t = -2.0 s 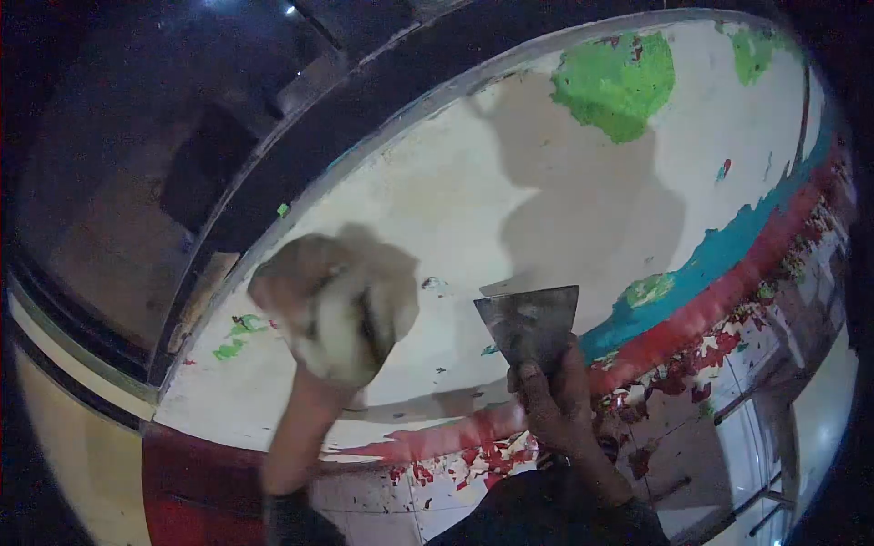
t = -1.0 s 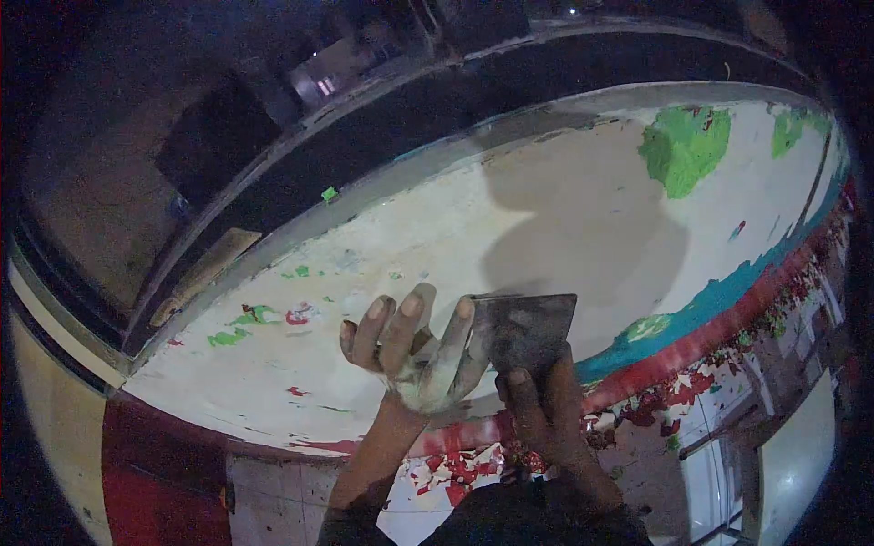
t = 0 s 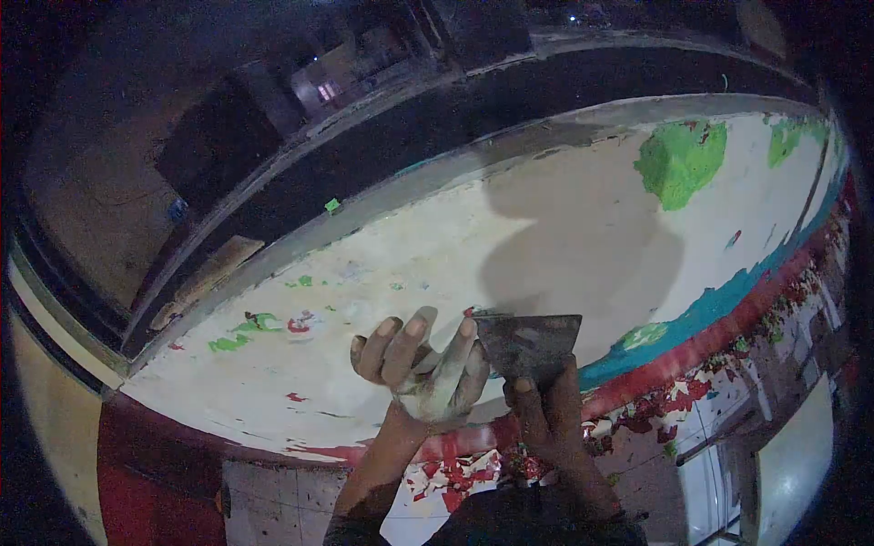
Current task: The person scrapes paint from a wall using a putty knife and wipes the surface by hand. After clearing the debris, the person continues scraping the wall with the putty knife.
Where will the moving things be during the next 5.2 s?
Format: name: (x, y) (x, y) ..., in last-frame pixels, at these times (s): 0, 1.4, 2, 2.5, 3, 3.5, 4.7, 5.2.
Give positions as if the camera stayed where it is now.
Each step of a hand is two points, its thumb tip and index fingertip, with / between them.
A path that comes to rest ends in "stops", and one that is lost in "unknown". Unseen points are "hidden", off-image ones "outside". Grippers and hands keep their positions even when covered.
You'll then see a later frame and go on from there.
metal putty knife: (530, 352) (531, 368) (557, 415) (571, 372) (583, 348) (609, 342) (616, 328) (630, 329)
left hand: (474, 347)/(463, 325) (457, 361)/(459, 375) (496, 423)/(492, 392) (475, 330)/(473, 324) (473, 337)/(465, 333) (468, 339)/(467, 330) (472, 339)/(397, 323) (478, 332)/(433, 318)
right hand: (520, 381)/(529, 367) (522, 394)/(533, 386) (567, 430)/(574, 400) (571, 399)/(575, 380) (594, 378)/(599, 356) (606, 373)/(615, 353) (615, 357)/(623, 342) (624, 357)/(629, 342)

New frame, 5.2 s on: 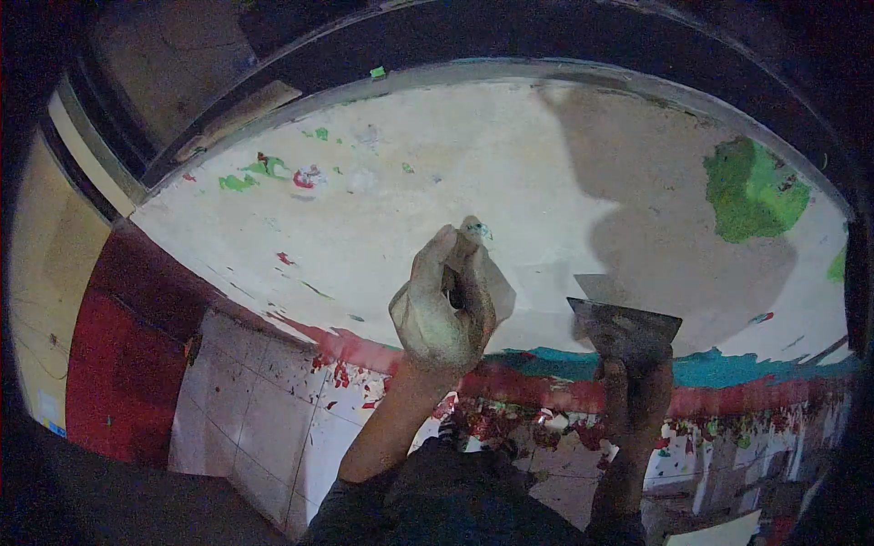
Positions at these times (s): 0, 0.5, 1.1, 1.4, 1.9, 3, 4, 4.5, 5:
metal putty knife: (628, 339) (625, 337) (623, 337) (574, 334) (576, 317) (576, 321) (577, 321) (575, 324) (577, 317)
left hand: (478, 258)/(437, 221) (471, 279)/(443, 235) (513, 306)/(497, 250) (488, 293)/(465, 237) (502, 298)/(492, 247) (498, 301)/(496, 257) (496, 311)/(496, 266) (498, 309)/(492, 263) (496, 318)/(502, 281)
right hand: (610, 362)/(621, 350) (614, 365)/(626, 342) (607, 364)/(619, 344) (575, 360)/(581, 339) (569, 344)/(571, 336) (566, 347)/(578, 326) (569, 348)/(573, 343) (562, 350)/(575, 332) (566, 347)/(573, 333)

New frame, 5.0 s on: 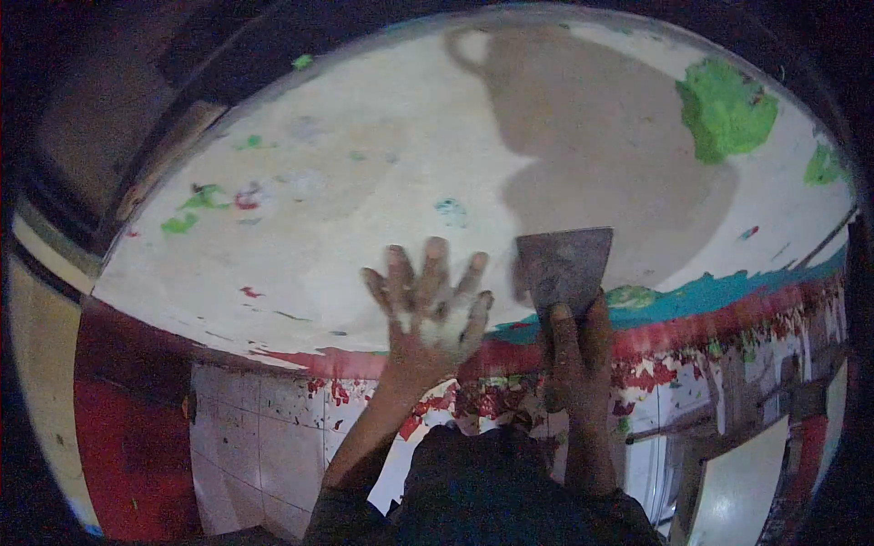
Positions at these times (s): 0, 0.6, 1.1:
metal putty knife: (565, 276) (436, 332) (382, 253)
left hand: (481, 297)/(479, 258) (393, 314)/(406, 313) (312, 234)/(321, 264)
right hand: (563, 309)/(565, 293) (437, 394)/(445, 346) (390, 373)/(416, 321)

